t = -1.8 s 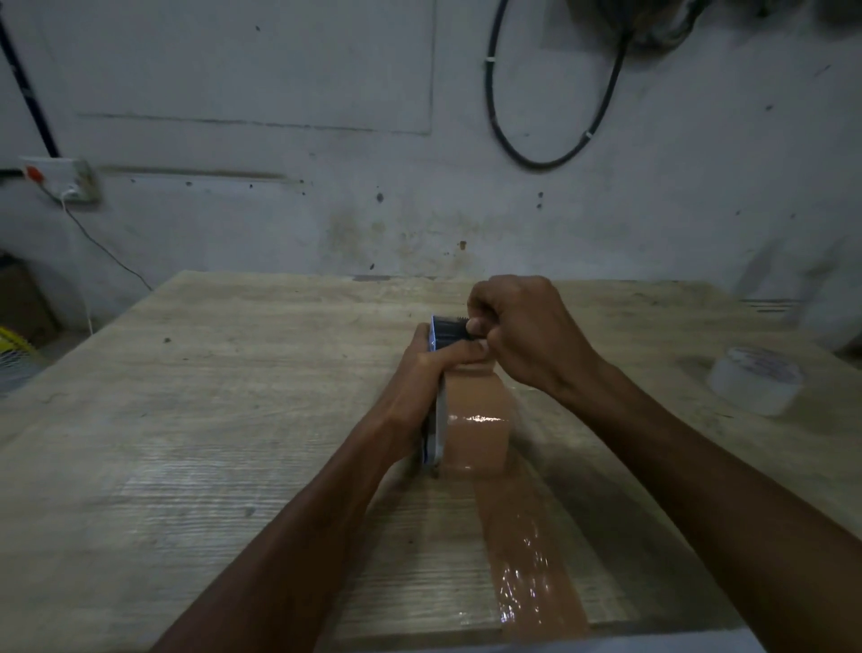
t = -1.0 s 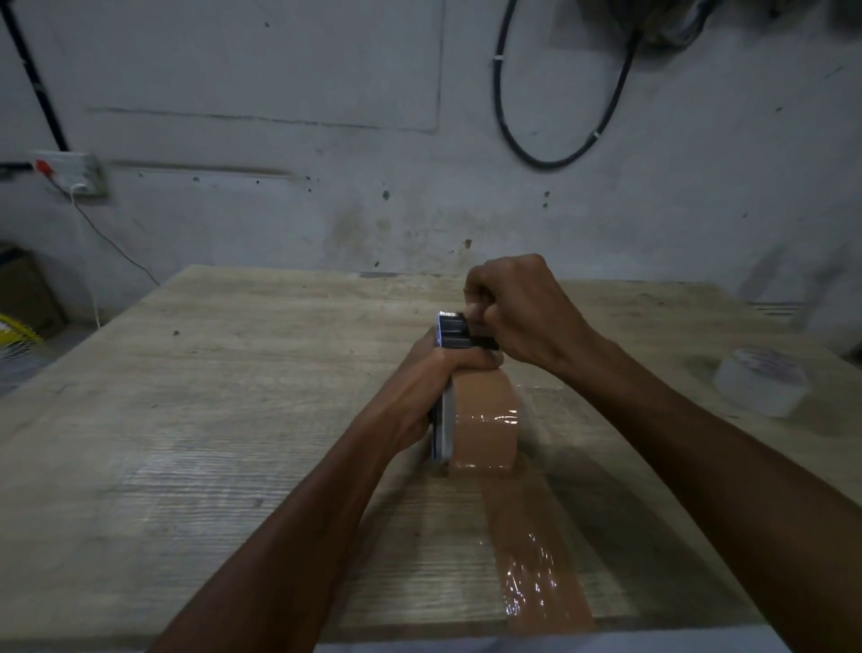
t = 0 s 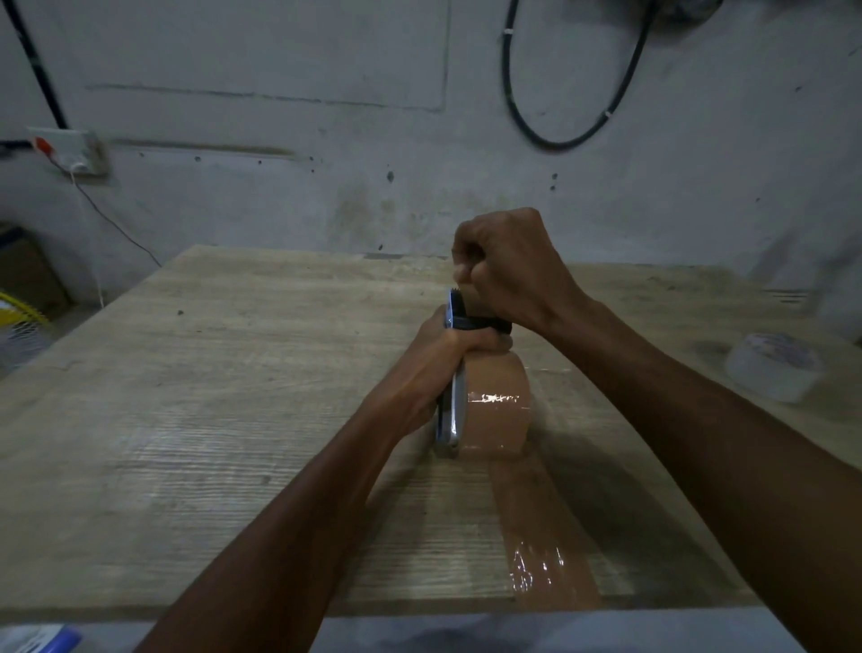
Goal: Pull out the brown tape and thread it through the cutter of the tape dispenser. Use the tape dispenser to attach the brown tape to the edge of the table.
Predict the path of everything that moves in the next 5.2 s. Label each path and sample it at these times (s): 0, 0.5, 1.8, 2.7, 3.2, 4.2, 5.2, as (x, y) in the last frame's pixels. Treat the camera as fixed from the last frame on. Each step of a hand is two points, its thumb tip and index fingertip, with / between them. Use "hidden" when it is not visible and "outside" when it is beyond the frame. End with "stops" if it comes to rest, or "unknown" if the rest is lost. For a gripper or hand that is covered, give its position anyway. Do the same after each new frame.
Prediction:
blue tape dispenser with brown tape roll: (482, 377) (481, 374) (505, 354) (545, 390) (575, 440) (579, 579) (578, 589)
left hand: (510, 341)/(494, 315) (512, 345)/(494, 311) (471, 295)/(483, 311) (548, 275)/(535, 285) (546, 332)/(544, 336) (505, 435)/(483, 435) (563, 425)/(560, 394)
right hand: (475, 259)/(462, 268) (477, 245)/(475, 245) (499, 386)/(492, 383) (552, 338)/(517, 398) (573, 396)/(545, 434) (553, 495)/(525, 525) (548, 488)/(518, 539)

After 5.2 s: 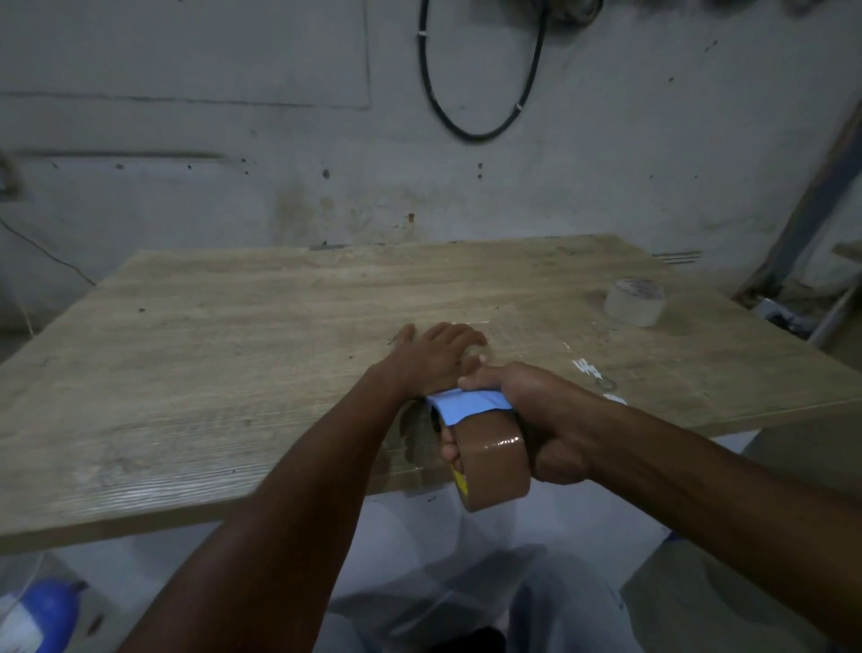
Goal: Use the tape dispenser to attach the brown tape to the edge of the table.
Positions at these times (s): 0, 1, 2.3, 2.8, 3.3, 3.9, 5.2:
blue tape dispenser with brown tape roll: (482, 444) (500, 498) (523, 578) (515, 578) (504, 584) (524, 588) (485, 296)
left hand: (480, 358)/(481, 339) (510, 373)/(504, 348) (521, 394)/(511, 363) (531, 410)/(510, 370) (536, 414)/(508, 367) (517, 382)/(482, 340) (406, 320)/(381, 308)
right hand: (457, 383)/(443, 424) (476, 438)/(465, 478) (489, 513)/(482, 560) (487, 509)/(482, 561) (478, 514)/(477, 543) (496, 517)/(481, 566) (478, 313)/(493, 306)

